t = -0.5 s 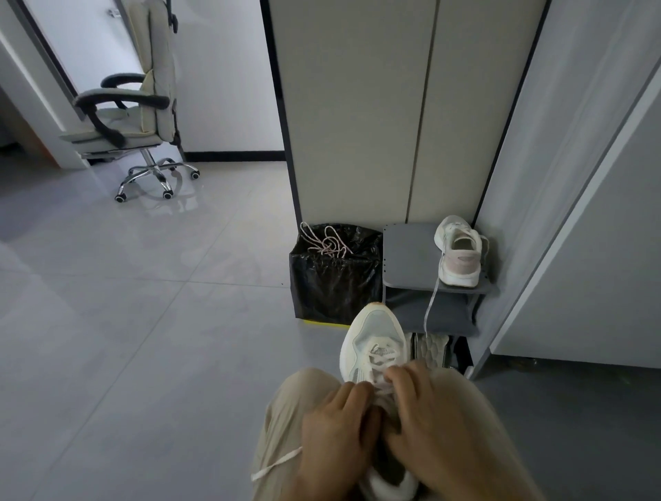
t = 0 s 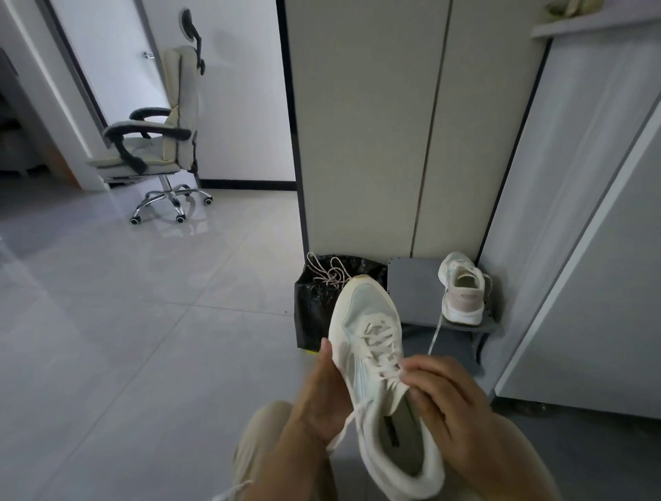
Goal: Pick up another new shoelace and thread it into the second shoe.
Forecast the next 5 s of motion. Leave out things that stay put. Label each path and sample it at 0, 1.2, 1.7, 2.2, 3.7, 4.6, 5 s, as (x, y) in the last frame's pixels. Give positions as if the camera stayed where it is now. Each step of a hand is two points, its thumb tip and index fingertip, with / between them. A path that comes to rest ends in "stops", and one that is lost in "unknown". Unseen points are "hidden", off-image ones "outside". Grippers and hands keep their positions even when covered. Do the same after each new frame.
white sneaker with white laces: (382, 380) (372, 348) (381, 349) (390, 350) (385, 346) (393, 346) (395, 352)
right hand: (410, 379)/(400, 367) (433, 376)/(378, 333) unknown

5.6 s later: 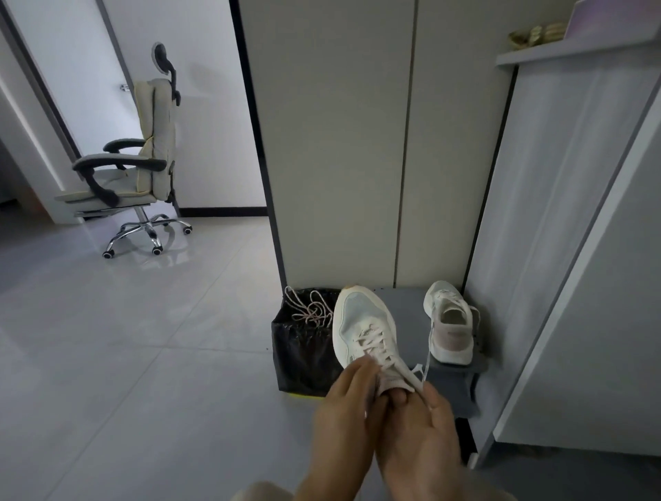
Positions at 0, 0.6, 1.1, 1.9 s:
white sneaker with white laces: (377, 362) (383, 319) (412, 312) (405, 314)
left hand: (387, 394)/(383, 363) (382, 313)/(378, 315) (405, 294)/(404, 295) (402, 306)/(393, 290)
right hand: (409, 381)/(367, 357) (383, 324)/(378, 308) (440, 319)/(442, 320) (436, 319)/(439, 320)

